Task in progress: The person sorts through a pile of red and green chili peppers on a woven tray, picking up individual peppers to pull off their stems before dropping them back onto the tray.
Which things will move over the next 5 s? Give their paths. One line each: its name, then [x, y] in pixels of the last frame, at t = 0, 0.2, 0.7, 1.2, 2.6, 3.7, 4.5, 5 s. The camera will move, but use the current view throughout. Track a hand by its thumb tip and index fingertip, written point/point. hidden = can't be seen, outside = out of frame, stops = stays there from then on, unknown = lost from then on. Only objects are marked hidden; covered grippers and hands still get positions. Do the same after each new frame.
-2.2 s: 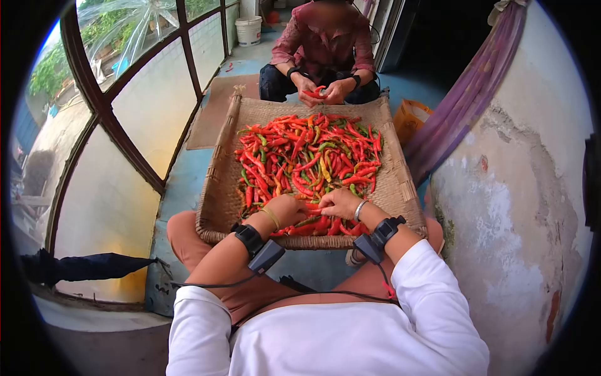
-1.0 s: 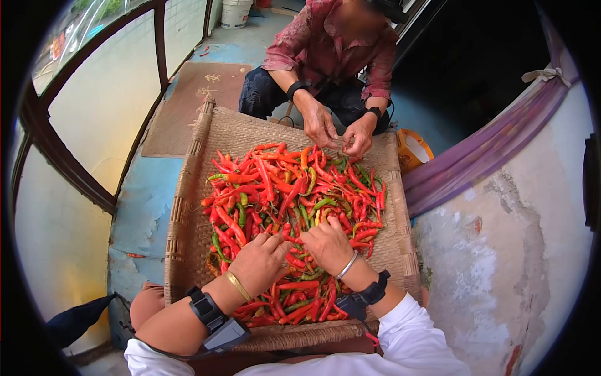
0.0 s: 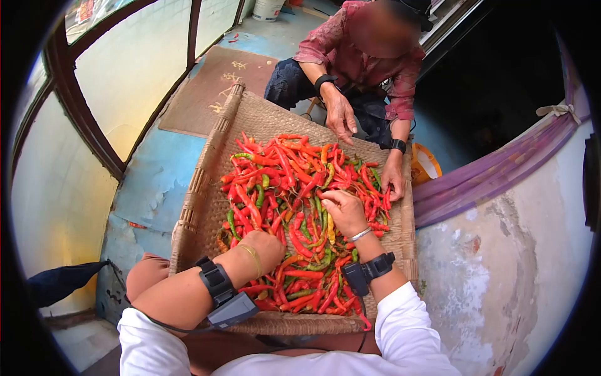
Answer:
long red chili pepper: [285, 165] [285, 165] [298, 175] [316, 223] hidden hidden hidden hidden
small red chili pepper: hidden hidden hidden hidden [279, 193] [295, 227] hidden hidden
left hand: [275, 264]/[271, 254] [274, 265]/[271, 256] [293, 230]/[302, 209] [281, 243]/[273, 235] [280, 234]/[283, 220] [283, 236]/[284, 224] [273, 249]/[270, 245] [272, 251]/[270, 248]
right hand: [326, 205]/[327, 190] [287, 197]/[290, 180] [311, 202]/[308, 193] [346, 212]/[337, 213] [278, 201]/[284, 196] [295, 235]/[293, 233] [277, 188]/[280, 156] [257, 187]/[255, 154]

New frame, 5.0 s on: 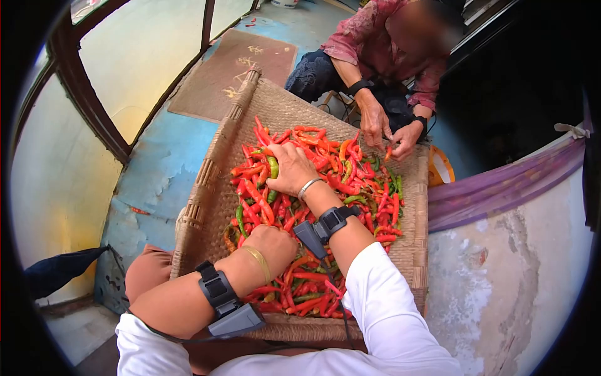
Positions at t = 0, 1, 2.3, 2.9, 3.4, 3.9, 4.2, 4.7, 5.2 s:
handful of chili peppers: [280, 167] [305, 208] hidden hidden hidden hidden hidden hidden hidden
plump red chili pepper: hidden hidden hidden [354, 258] [361, 220] hidden hidden hidden hidden
left hand: [283, 254]/[280, 250] [279, 255]/[277, 248] [332, 258]/[329, 252] [341, 266]/[344, 253] [347, 220]/[351, 205] [353, 271]/[355, 259] [349, 275]/[349, 258] [341, 265]/[344, 258] [343, 266]/[342, 260]
right hand: [270, 182]/[271, 147] [334, 239]/[325, 227] [357, 268]/[358, 250] [371, 256]/[368, 255] [387, 240]/[379, 237] [373, 245]/[365, 241] [354, 262]/[357, 253] [350, 265]/[351, 255] [348, 273]/[346, 260]

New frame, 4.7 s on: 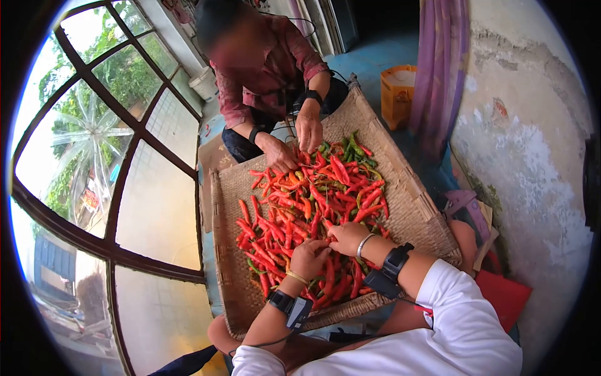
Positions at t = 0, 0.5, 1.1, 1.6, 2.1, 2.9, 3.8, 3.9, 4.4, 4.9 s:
red chili pepper: hidden hidden [323, 235] [305, 237] hidden hidden hidden hidden hidden hidden
red chili pepper: hidden hidden hidden hidden hidden hidden [313, 234] [302, 224] [309, 236] hidden
left hand: [326, 251]/[326, 243] [327, 251]/[325, 246] [323, 242]/[324, 239] [292, 229]/[295, 232] [294, 225]/[295, 220] [330, 258]/[328, 254] [318, 237]/[317, 231] [308, 232]/[307, 230] [301, 229]/[303, 227] [275, 224]/[275, 217]
right hand: [332, 246]/[333, 237] [341, 252]/[335, 243] [332, 235]/[332, 232] [323, 253]/[320, 252] [328, 234]/[329, 234] [343, 252]/[336, 249] [323, 237]/[315, 228] [321, 240]/[314, 222] [317, 252]/[325, 251] [325, 240]/[328, 239]

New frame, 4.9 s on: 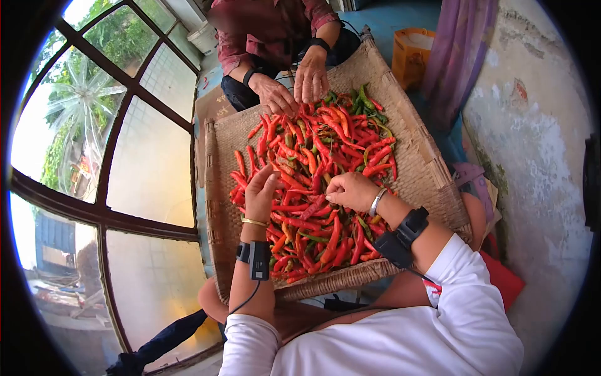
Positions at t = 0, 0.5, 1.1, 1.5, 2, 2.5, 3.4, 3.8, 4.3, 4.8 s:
red chili pepper: hidden hidden [330, 182] [287, 175] hidden hidden hidden hidden hidden hidden
orange-red chili pepper: hidden hidden hidden hidden hidden hidden hidden [304, 186] [320, 188] hidden
left hand: [273, 177]/[274, 170] [293, 196]/[293, 191] [327, 202]/[328, 202] [284, 176]/[292, 173] [301, 188]/[297, 176] [297, 168]/[288, 152] [282, 180]/[289, 166] [293, 192]/[293, 185] [311, 203]/[313, 193] [289, 180]/[281, 166]
right hand: [328, 198]/[332, 197] [330, 204]/[332, 200] [326, 181]/[327, 182] [341, 163]/[338, 162] [335, 170]/[332, 171] [330, 175]/[328, 174] [326, 183]/[325, 182] [327, 187]/[326, 179] [331, 172]/[330, 177] [335, 167]/[331, 169]

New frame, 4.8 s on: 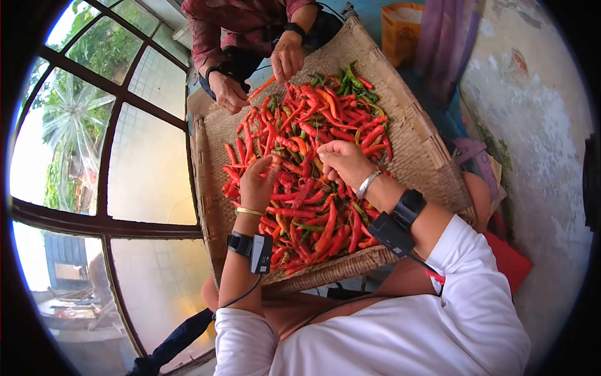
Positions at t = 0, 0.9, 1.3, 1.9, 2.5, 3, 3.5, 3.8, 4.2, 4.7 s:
thick red chili pepper: hidden [313, 190] [259, 135] hidden hidden hidden hidden hidden hidden hidden
long red chili pepper: hidden hidden hidden [314, 189] [313, 174] [266, 127] [272, 118] stops
orange chili pepper: hidden hidden hidden hidden hidden hidden [309, 187] [310, 188] [311, 181] [252, 113]
left hand: [277, 170]/[268, 157] [308, 200]/[309, 194] [250, 148]/[250, 142] [314, 198]/[312, 185] [306, 193]/[305, 183] [258, 152]/[258, 142] [303, 192]/[302, 184] [309, 197]/[307, 182] [301, 198]/[301, 188] [258, 136]/[245, 120]
right hand: [322, 153]/[319, 155] [313, 176]/[315, 177] [324, 155]/[321, 154] [322, 186]/[323, 178] [323, 151]/[322, 158] [321, 180]/[323, 171] [323, 187]/[322, 183] [314, 180]/[313, 181] [320, 164]/[318, 164] [324, 156]/[320, 156]

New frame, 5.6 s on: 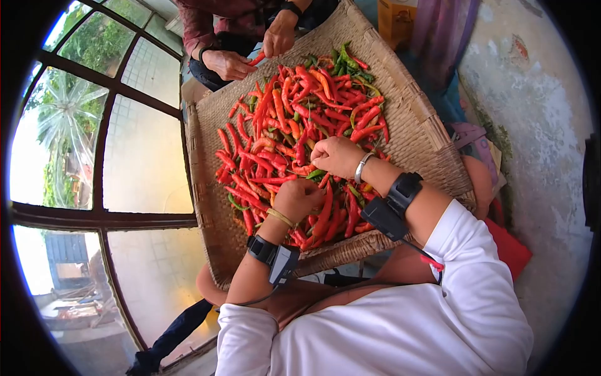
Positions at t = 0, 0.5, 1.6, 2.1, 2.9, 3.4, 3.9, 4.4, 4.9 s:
long pointed red chili pepper: [324, 211] [322, 201] [246, 102] hidden hidden hidden hidden hidden hidden
orange-red chili pepper: hidden hidden hidden hidden hidden [307, 175] [280, 136] hidden hidden
left hand: [326, 194]/[317, 196] [319, 194]/[311, 194] [239, 120]/[241, 115] [319, 187]/[316, 177] [324, 202]/[327, 184] [312, 192]/[305, 173] [271, 151]/[273, 149] [333, 188]/[327, 170] [318, 172]/[299, 153]
right hand: [315, 161]/[317, 159] [316, 171]/[321, 166] [319, 138]/[318, 137] [322, 139]/[318, 140] [323, 162]/[322, 157] [310, 185]/[312, 178] [315, 137]/[315, 143] [318, 136]/[317, 142] [306, 171]/[307, 158]

